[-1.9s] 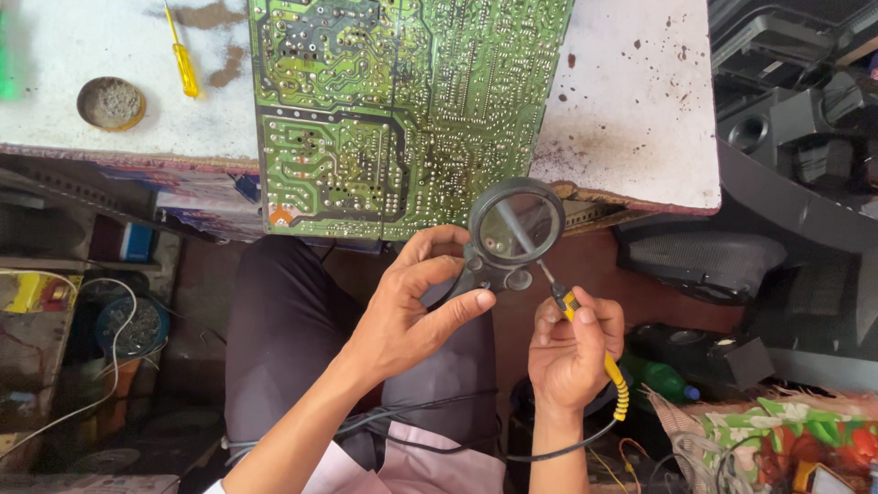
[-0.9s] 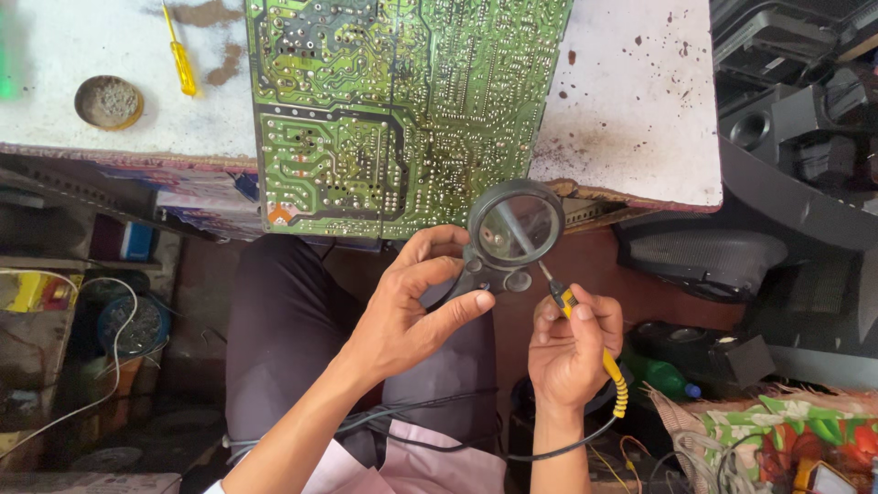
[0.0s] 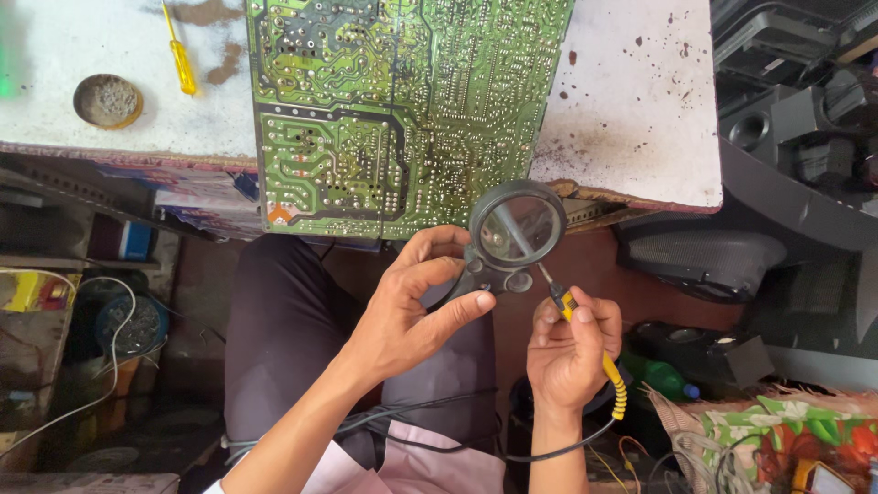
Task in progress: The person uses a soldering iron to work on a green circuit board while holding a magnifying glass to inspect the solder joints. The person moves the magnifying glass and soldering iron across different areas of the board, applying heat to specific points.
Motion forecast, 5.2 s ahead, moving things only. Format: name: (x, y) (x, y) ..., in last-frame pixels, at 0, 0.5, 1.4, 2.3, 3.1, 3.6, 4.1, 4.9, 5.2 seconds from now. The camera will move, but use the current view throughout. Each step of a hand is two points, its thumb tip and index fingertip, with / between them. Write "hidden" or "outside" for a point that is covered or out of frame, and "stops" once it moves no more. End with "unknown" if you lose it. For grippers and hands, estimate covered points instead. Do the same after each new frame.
yellow soldering iron: (569, 305) (566, 307) (567, 306) (570, 308) (537, 336) (540, 334) stops
right hand: (583, 311)/(577, 300) (581, 313)/(576, 299) (580, 315)/(574, 301) (584, 316)/(579, 303) (530, 331)/(537, 319) (531, 330)/(539, 317) (536, 332)/(546, 317) stops

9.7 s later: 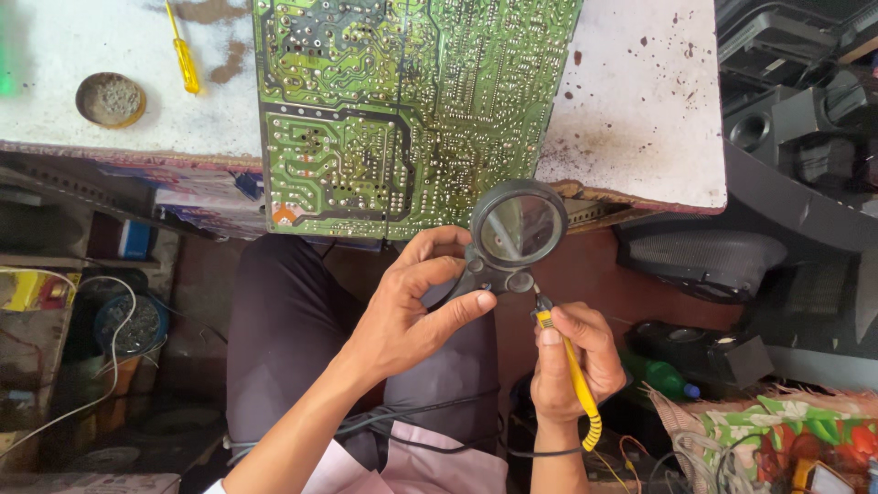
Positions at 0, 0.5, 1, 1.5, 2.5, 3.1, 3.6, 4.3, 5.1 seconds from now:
black magnifying glass: (512, 240) (511, 241) (505, 238) (502, 239) (500, 239) (496, 236) stops
yellow soldering iron: (550, 327) (552, 327) (542, 324) (551, 318) (560, 310) (555, 317) (552, 318) (559, 317) (530, 328)
right hand: (551, 329)/(558, 314) (554, 329)/(561, 315) (545, 325)/(552, 311) (557, 324)/(563, 307) (570, 315)/(572, 301) (559, 322)/(565, 306) (556, 321)/(562, 307) (563, 321)/(568, 307) (523, 322)/(531, 308)

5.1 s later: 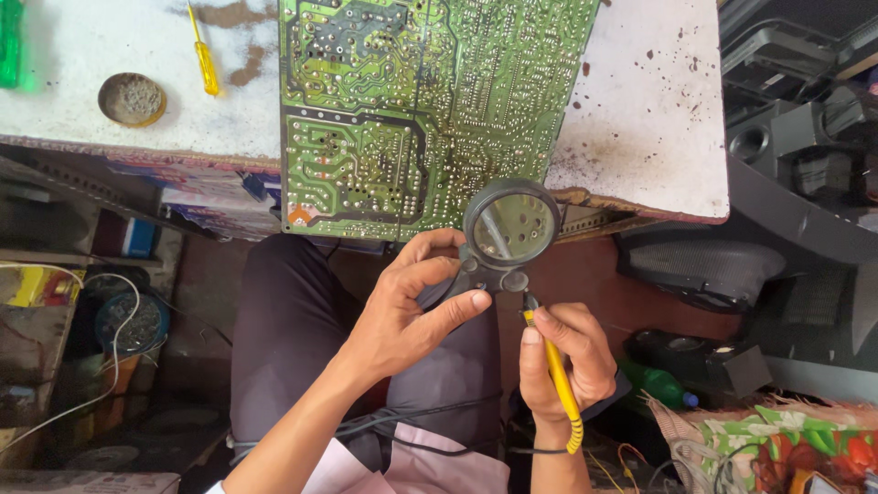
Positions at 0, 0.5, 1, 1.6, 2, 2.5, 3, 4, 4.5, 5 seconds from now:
right hand: (532, 324)/(540, 311) (534, 327)/(544, 312) (544, 323)/(551, 308) stops

